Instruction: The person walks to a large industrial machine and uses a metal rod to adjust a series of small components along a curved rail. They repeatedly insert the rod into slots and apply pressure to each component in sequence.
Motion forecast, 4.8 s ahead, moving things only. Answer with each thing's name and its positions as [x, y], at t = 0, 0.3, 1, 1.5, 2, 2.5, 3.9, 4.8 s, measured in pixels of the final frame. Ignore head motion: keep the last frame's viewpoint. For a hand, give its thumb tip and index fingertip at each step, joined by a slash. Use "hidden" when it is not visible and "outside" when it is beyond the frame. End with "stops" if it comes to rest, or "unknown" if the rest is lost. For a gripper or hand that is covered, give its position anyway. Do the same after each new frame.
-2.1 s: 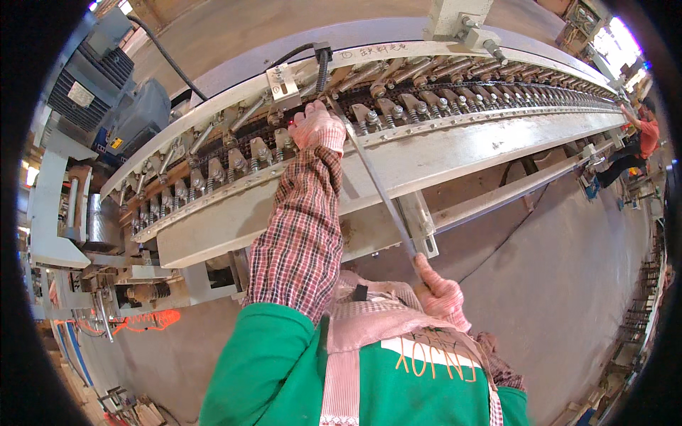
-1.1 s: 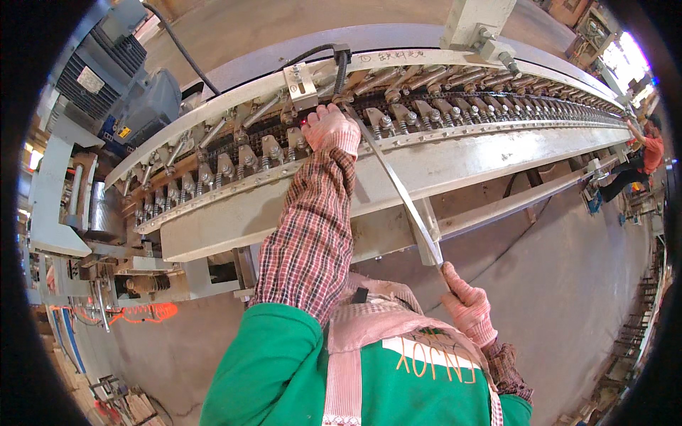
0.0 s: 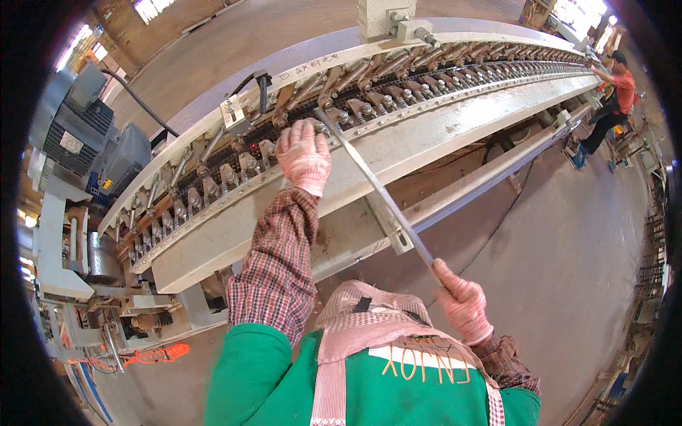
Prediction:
long flat metal rod: [382, 191] [405, 173] [399, 162] [389, 159] [402, 159] [396, 162] [392, 161] [400, 154]
left hand: [323, 136]/[308, 122] [350, 115]/[316, 103] [345, 125]/[311, 111] [346, 121]/[315, 116] [338, 126]/[310, 113] stops
right hand: [438, 291]/[437, 262] [461, 268]/[459, 242] [471, 236]/[463, 215] [452, 237]/[446, 214] [475, 229]/[466, 205] [466, 239]/[459, 217] [454, 241]/[447, 220] [475, 224]/[464, 201]

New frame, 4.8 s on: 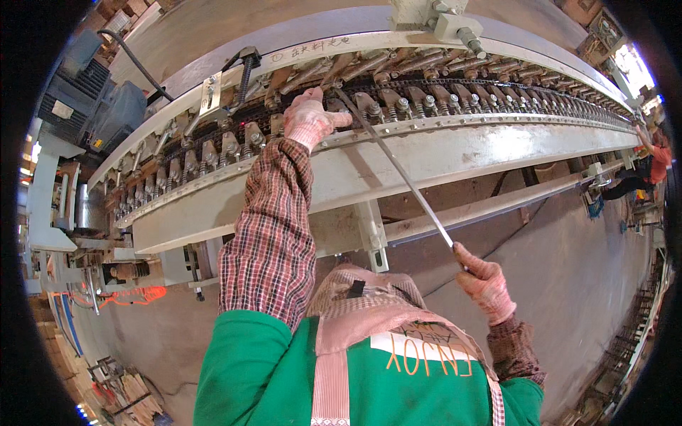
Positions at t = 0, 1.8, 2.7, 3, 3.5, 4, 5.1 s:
long flat metal rod: [401, 170] [394, 186] [393, 180] [394, 175] [386, 179] stops
right hand: [458, 274]/[456, 244] [440, 288]/[441, 259] [441, 287]/[442, 262] [441, 283]/[442, 259] [425, 287]/[424, 262] [435, 291]/[434, 266] [428, 291]/[430, 265]

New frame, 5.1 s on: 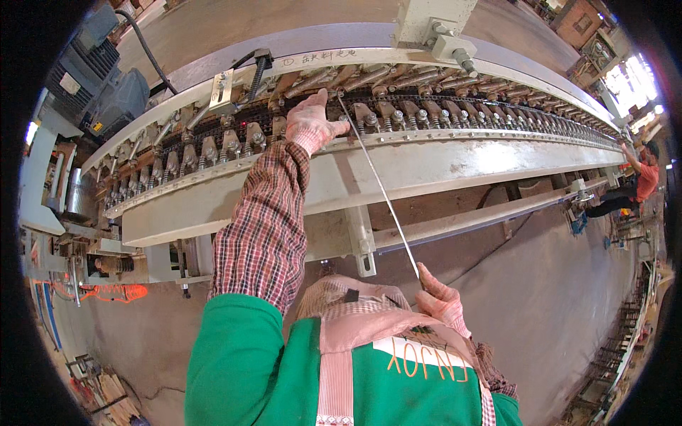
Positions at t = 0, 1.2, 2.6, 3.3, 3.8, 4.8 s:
long flat metal rod: [382, 187] [393, 194] [392, 183] [385, 175] [387, 187] [399, 178]
right hand: [415, 292]/[416, 268] [433, 298]/[431, 272] [442, 287]/[441, 260] [434, 288]/[433, 259] [434, 295]/[433, 268] [462, 273]/[455, 246]

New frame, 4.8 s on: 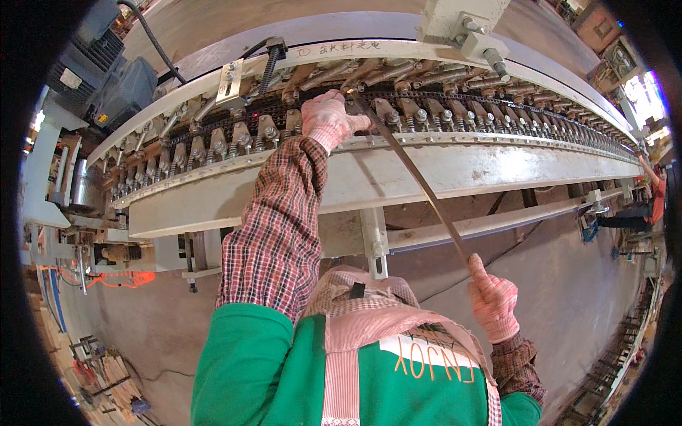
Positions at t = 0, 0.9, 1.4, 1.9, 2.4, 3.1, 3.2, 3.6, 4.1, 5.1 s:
long flat metal rod: [419, 179] [401, 201] [406, 191] [397, 186] [406, 193] [414, 179] [411, 177] [412, 192] [411, 188] [400, 187]
left hand: [366, 122]/[337, 99] [363, 111]/[333, 96] [365, 120]/[333, 95] [365, 123]/[338, 96] [360, 118]/[335, 96] [368, 122]/[338, 101] [368, 118]/[339, 103] [369, 120]/[331, 89] [358, 110]/[335, 94] [338, 95]/[327, 95]
right hand: [478, 283]/[473, 255] [429, 319]/[433, 299] [441, 303]/[444, 277] [430, 298]/[433, 271] [439, 310]/[443, 285] [469, 294]/[465, 262] [464, 291]/[459, 259] [442, 313]/[447, 285] [449, 297]/[447, 270] [441, 296]/[443, 270]

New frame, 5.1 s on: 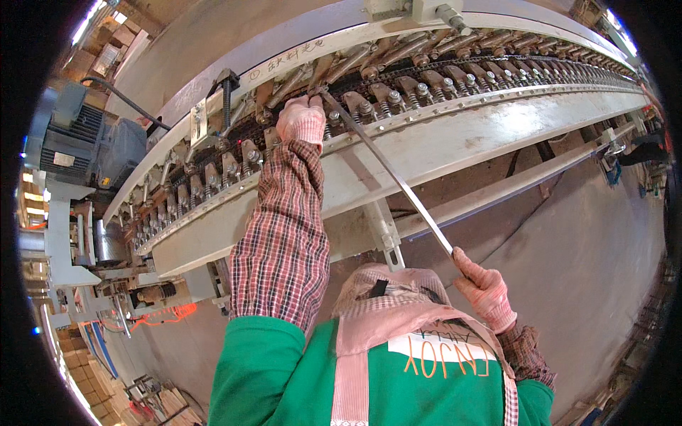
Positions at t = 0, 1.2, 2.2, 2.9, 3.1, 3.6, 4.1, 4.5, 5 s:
right hand: [459, 281]/[457, 253] [467, 274]/[464, 243] [444, 287]/[445, 256] [457, 292]/[452, 259] [449, 285]/[444, 253] [456, 289]/[454, 256] [438, 292]/[439, 264] [430, 289]/[430, 258] [454, 299]/[451, 264]

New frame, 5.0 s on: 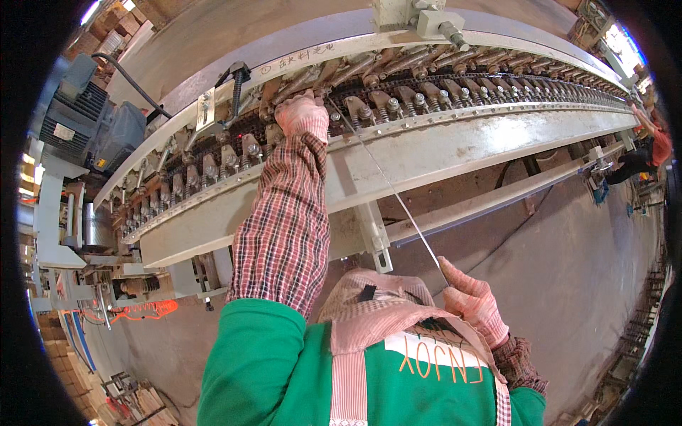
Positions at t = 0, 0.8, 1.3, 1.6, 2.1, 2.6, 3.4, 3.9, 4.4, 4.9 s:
long flat metal rod: [390, 185] [392, 185] [376, 189] [378, 198] [376, 192] [374, 186] [371, 185] [379, 175] [379, 174] [384, 181]
left hand: [318, 102]/[308, 98] [321, 98]/[312, 105] [285, 102]/[281, 98] [301, 111]/[296, 111] [307, 103]/[296, 99] [314, 101]/[301, 104] [316, 99]/[297, 95] [318, 102]/[302, 99] stops
right hand: [442, 294]/[439, 261] [437, 292]/[433, 264] [417, 291]/[416, 263] [416, 292]/[414, 259] [416, 287]/[412, 261] [425, 295]/[422, 270] [416, 287]/[413, 266] [431, 278]/[429, 251] [434, 280]/[431, 254] [439, 282]/[433, 256]

